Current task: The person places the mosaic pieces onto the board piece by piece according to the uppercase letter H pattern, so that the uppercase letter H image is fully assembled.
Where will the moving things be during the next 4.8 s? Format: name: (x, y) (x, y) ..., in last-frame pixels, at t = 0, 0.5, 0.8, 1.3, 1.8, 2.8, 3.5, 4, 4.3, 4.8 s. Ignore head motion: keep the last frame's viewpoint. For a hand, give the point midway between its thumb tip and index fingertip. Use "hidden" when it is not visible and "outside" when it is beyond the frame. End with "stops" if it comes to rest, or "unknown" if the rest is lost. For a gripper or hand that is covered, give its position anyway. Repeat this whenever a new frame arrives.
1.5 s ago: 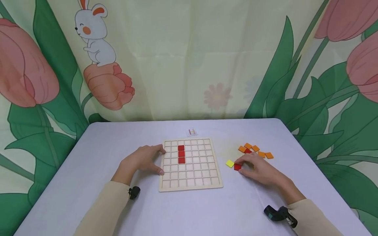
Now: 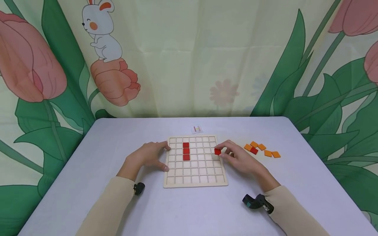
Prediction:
red square tile: (217, 151) (207, 154) (200, 154) (194, 158) (187, 161) (186, 164) stops
right hand: (220, 154) (208, 155) (202, 156) (196, 159) (188, 162) (187, 164) (186, 164) (186, 166) (190, 163) (208, 159)

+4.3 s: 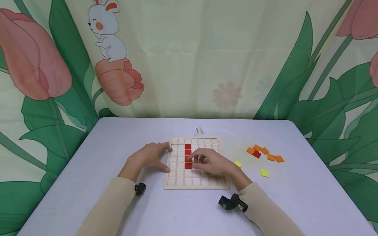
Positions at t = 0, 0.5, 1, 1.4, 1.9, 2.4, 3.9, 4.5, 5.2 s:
red square tile: (257, 155) (257, 155) (257, 155) (257, 155) (257, 155) (257, 154) (255, 151) (245, 150) (228, 150)
right hand: (192, 164) (210, 161) (226, 158) (237, 157) (249, 154) (256, 155) (257, 153) (246, 152) (228, 151)

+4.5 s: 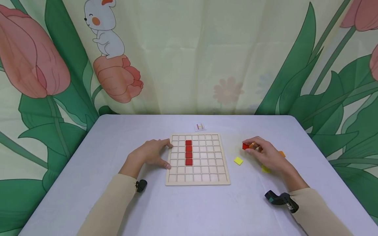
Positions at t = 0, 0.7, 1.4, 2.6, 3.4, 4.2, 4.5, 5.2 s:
red square tile: (246, 146) (228, 146) (211, 153) (190, 161) (190, 168) stops
right hand: (247, 148) (229, 148) (212, 154) (191, 163) (189, 169) (191, 169) (200, 165) (224, 162)

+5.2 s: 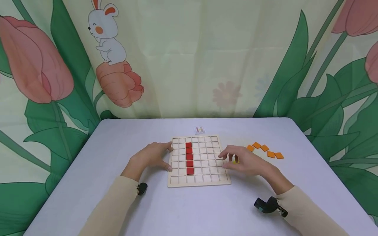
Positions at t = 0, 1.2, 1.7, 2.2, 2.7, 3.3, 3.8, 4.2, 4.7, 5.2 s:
yellow square tile: (264, 169) (264, 169) (264, 169) (264, 169) (257, 160) (241, 153) (229, 153) (218, 153) (207, 153) (200, 153)
right hand: (224, 163) (254, 167) (261, 169) (263, 170) (258, 162) (243, 156) (230, 155) (218, 155) (207, 155) (199, 155)

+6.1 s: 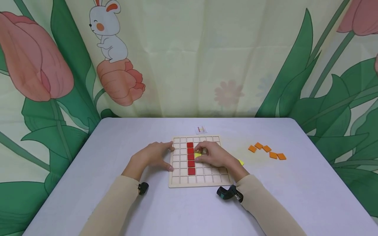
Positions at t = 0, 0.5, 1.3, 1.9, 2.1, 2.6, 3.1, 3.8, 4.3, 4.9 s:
yellow square tile: (242, 163) (242, 163) (242, 163) (242, 163) (242, 163) (242, 163) (242, 163) (240, 164) (241, 158) (239, 151)
right hand: (196, 157) (198, 156) (208, 155) (227, 155) (231, 156) (242, 158) (245, 161) (241, 165) (243, 160) (239, 153)

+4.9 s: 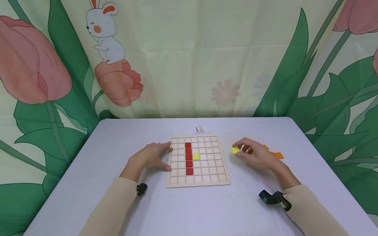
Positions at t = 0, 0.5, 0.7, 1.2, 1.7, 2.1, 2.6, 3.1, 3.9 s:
yellow square tile: (236, 150) (227, 149) (221, 148) (212, 147) (206, 150) (203, 153) (203, 155) stops
right hand: (237, 153) (228, 150) (223, 149) (213, 149) (207, 151) (203, 154) stops

